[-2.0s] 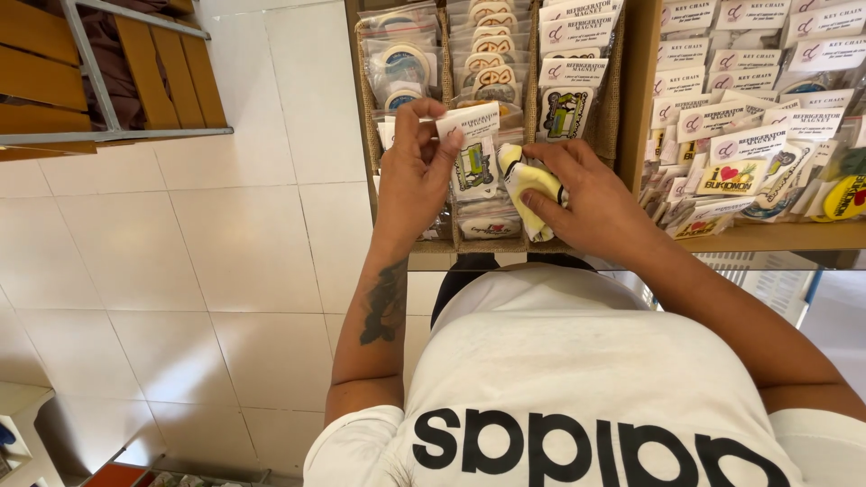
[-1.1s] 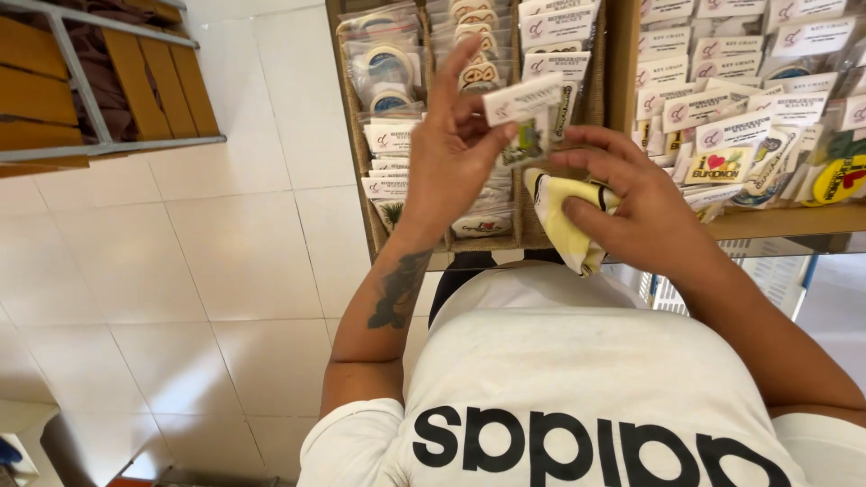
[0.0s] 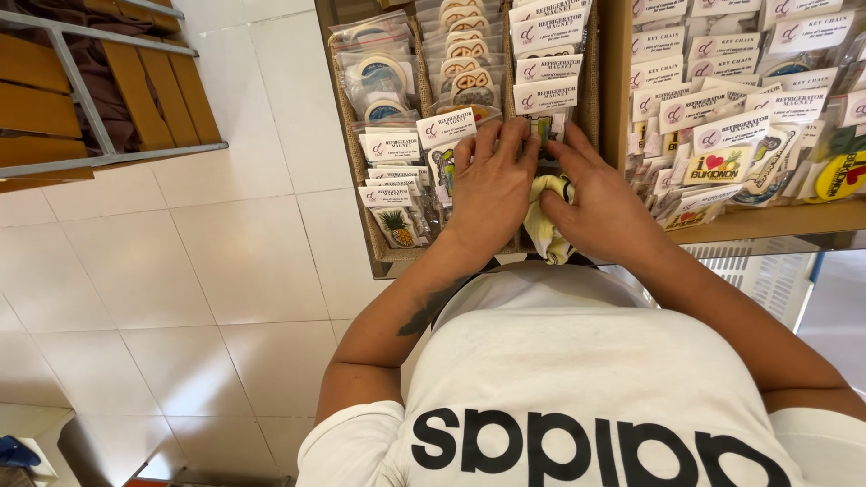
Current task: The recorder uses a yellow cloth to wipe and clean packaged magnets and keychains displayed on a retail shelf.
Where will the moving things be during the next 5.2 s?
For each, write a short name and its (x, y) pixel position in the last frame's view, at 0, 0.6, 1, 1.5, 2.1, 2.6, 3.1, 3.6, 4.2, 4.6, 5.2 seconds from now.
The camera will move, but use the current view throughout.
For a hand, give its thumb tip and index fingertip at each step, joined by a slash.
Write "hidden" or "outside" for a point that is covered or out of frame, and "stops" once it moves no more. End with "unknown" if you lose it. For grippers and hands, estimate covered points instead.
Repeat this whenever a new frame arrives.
yellow cloth with black stripes: (547, 216) (545, 250) (547, 250) (551, 219) (522, 207) (531, 213) (536, 206) (562, 234) (557, 229) (550, 234) (549, 238)
packaged green picture magnet: (445, 152) (445, 152) (445, 152) (445, 152) (458, 165) (458, 168) (442, 143) (494, 132) (557, 145) (557, 134) (545, 134)
left hand: (525, 159)/(538, 137) (521, 161)/(539, 132) (517, 171)/(540, 135) (477, 158)/(493, 125) (441, 148)/(441, 127) (447, 171)/(430, 100) (436, 159)/(396, 77) (480, 146)/(458, 57) (527, 147)/(542, 75) (530, 134)/(539, 64) (521, 149)/(527, 62)
right hand: (546, 197)/(548, 147) (532, 230)/(525, 196) (538, 234)/(531, 192) (558, 202)/(546, 182) (518, 218)/(520, 173) (536, 206)/(523, 174) (538, 208)/(524, 181) (559, 226)/(544, 194) (562, 212)/(564, 164) (558, 217)/(559, 167) (560, 228)/(553, 208)

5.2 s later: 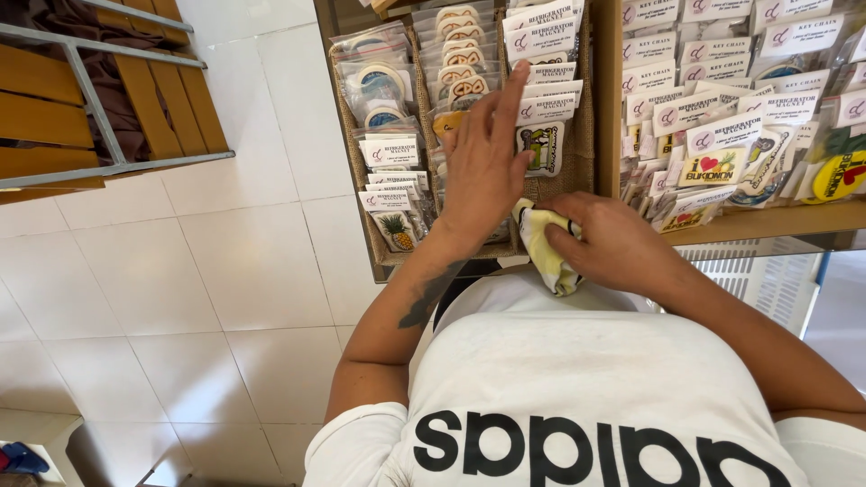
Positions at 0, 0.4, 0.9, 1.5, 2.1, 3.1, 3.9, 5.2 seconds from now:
yellow cloth with black stripes: (547, 243) (530, 210) (538, 246) (802, 128) (794, 148) (801, 130) (833, 137) (626, 208)
packaged I love Bukidnon magnet: (691, 211) (691, 211) (691, 211) (691, 211) (691, 211) (674, 218) (664, 158) (516, 163)
left hand: (518, 157)/(521, 73) (439, 170)/(433, 133) (523, 211)/(525, 176) (607, 195)/(614, 158) (644, 211)/(652, 196) (642, 212)/(668, 188) (639, 173)/(635, 140) (489, 163)/(500, 146)
right hand: (557, 234)/(550, 214) (539, 211)/(526, 191) (536, 243)/(527, 224) (829, 128)/(852, 49) (797, 143)/(827, 79) (820, 124)/(847, 62) (834, 129)/outside (614, 206)/(619, 170)

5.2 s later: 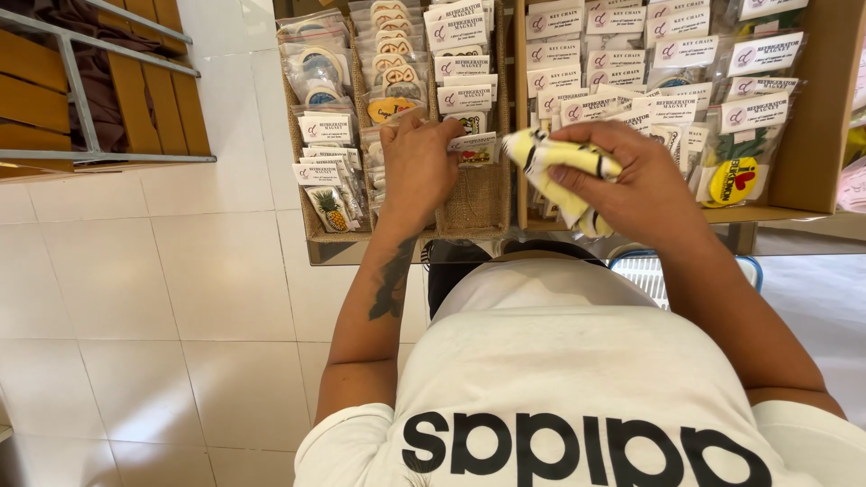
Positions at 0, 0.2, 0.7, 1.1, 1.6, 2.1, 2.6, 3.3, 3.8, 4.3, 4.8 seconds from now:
yellow cloth with black stripes: (562, 176) (550, 186) (545, 190) (555, 190) (547, 216) (698, 147) (704, 147) (641, 154) (654, 155) (583, 199) (593, 188)
packaged I love Bukidnon magnet: (603, 195) (603, 195) (603, 195) (603, 195) (603, 195) (603, 195) (617, 195) (579, 130) (542, 116) (484, 131) (475, 163)
left hand: (452, 154)/(461, 137) (453, 146)/(463, 137) (446, 135)/(464, 139) (451, 150)/(459, 114) (474, 166)/(478, 119) (577, 153)/(580, 131) (594, 194)/(588, 185) (564, 141)/(564, 131) (520, 131)/(524, 118) (463, 135)/(464, 129) (458, 163)/(460, 152)
right hand: (550, 174)/(554, 141) (539, 188)/(544, 157) (540, 197)/(539, 162) (550, 193)/(550, 162) (546, 223)/(538, 191) (692, 151)/(699, 106) (698, 149)/(704, 108) (634, 154)/(638, 119) (648, 159)/(650, 111) (585, 212)/(573, 172) (597, 202)/(588, 164)

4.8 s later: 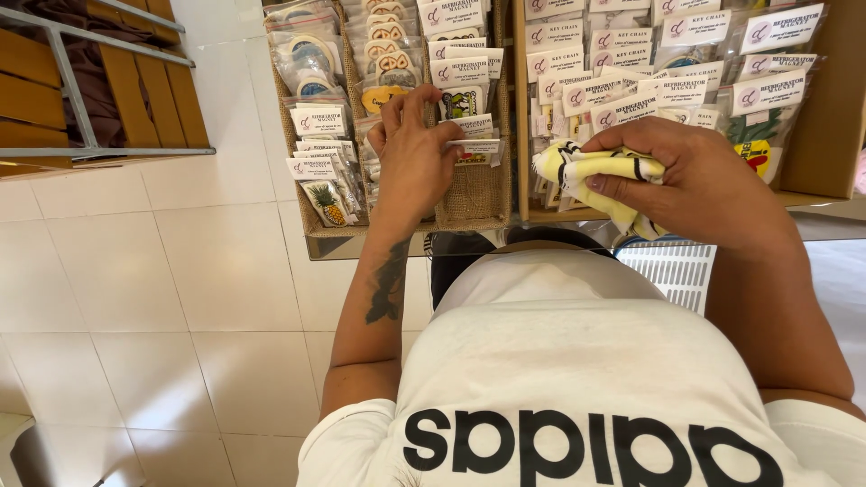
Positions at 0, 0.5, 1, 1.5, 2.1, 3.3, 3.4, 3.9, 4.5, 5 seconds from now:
yellow cloth with black stripes: (595, 179) (588, 180) (587, 179) (577, 189) (626, 196) (695, 131) (647, 148) (622, 154) (594, 159) (598, 166)
packaged I love Bukidnon magnet: (622, 118) (622, 118) (622, 118) (622, 118) (622, 118) (627, 122) (628, 103) (561, 96) (474, 165) (487, 167)
left hand: (457, 153)/(459, 141) (469, 131)/(454, 140) (457, 135)/(451, 127) (452, 114)/(453, 102) (485, 115)/(489, 83) (599, 117)/(600, 37) (591, 116)/(585, 31) (528, 101)/(512, 33) (457, 155)/(469, 140) (463, 168)/(479, 148)
right hand: (600, 193)/(590, 153) (592, 193)/(584, 154) (591, 196)/(582, 155) (578, 203)/(570, 163) (636, 209)/(622, 173) (689, 137)/(695, 93) (644, 156)/(647, 117) (625, 163)/(626, 125) (599, 175)/(594, 131) (598, 176)/(595, 133)

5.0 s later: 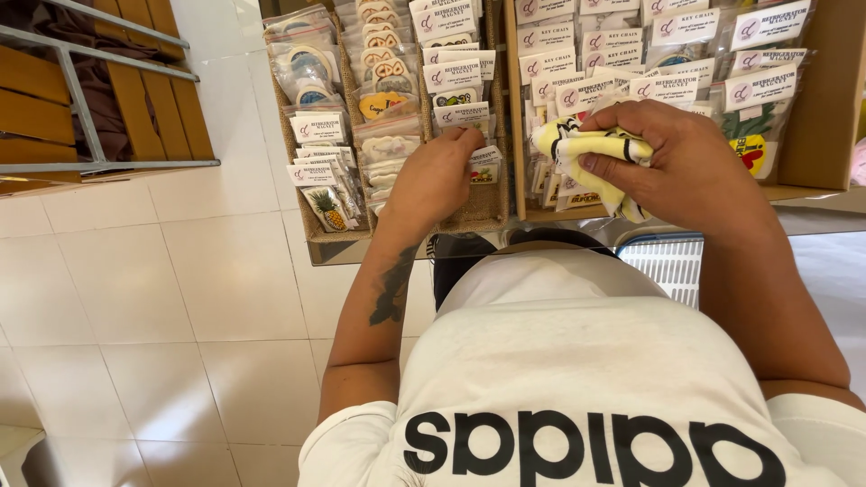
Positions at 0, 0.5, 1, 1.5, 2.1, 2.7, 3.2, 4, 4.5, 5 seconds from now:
yellow cloth with black stripes: (593, 160) (591, 159) (593, 161) (650, 137) (705, 130) (673, 121) (587, 153) (585, 160) (584, 163) (613, 154)
packaged I love Bukidnon magnet: (579, 195) (579, 195) (579, 195) (579, 195) (591, 181) (583, 120) (554, 105) (478, 174) (479, 175) (481, 168)
left hand: (460, 167)/(475, 147) (466, 165)/(484, 139) (465, 166)/(483, 138) (475, 153)/(498, 96) (572, 171)/(579, 158) (572, 130)/(578, 107) (535, 128)/(545, 95) (454, 174)/(461, 164) (461, 164)/(471, 150) (473, 158)/(488, 136)
right hand: (593, 169)/(588, 126) (594, 170)/(591, 126) (595, 172)/(592, 131) (649, 143)/(652, 98) (699, 129)/(707, 89) (665, 129)/(676, 81) (587, 169)/(585, 129) (589, 171)/(586, 126) (596, 169)/(594, 124) (626, 161)/(622, 115)

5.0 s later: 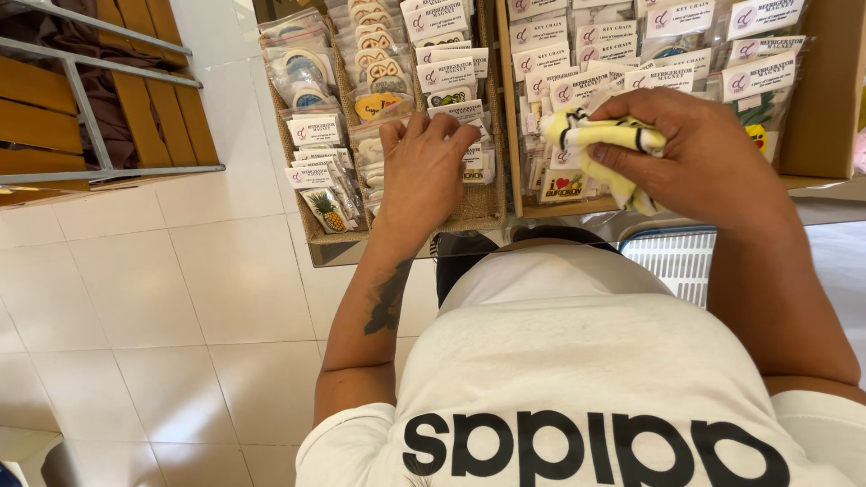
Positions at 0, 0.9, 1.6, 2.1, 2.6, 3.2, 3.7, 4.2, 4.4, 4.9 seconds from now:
yellow cloth with black stripes: (604, 149) (656, 129) (606, 136) (604, 151) (579, 159) (577, 159) (597, 155) (666, 146) stops
packaged I love Bukidnon magnet: hidden (589, 162) (550, 105) (448, 141) (469, 190) (471, 188) (468, 180) (461, 177) stops
left hand: (465, 158)/(479, 135) (564, 175)/(570, 159) (539, 126)/(534, 90) (432, 156)/(433, 133) (444, 190)/(455, 173) (452, 188)/(460, 163) (452, 183)/(460, 150) (557, 154)/(554, 138) (562, 152)/(559, 146) (564, 168)/(573, 154)
right hand: (616, 156)/(611, 110) (663, 136)/(667, 94) (609, 148)/(611, 109) (606, 163)/(604, 120) (583, 172)/(581, 128) (583, 173)/(582, 129) (598, 166)/(598, 126) (666, 153)/(673, 107) (668, 153)/(676, 111) (668, 148)/(673, 104)

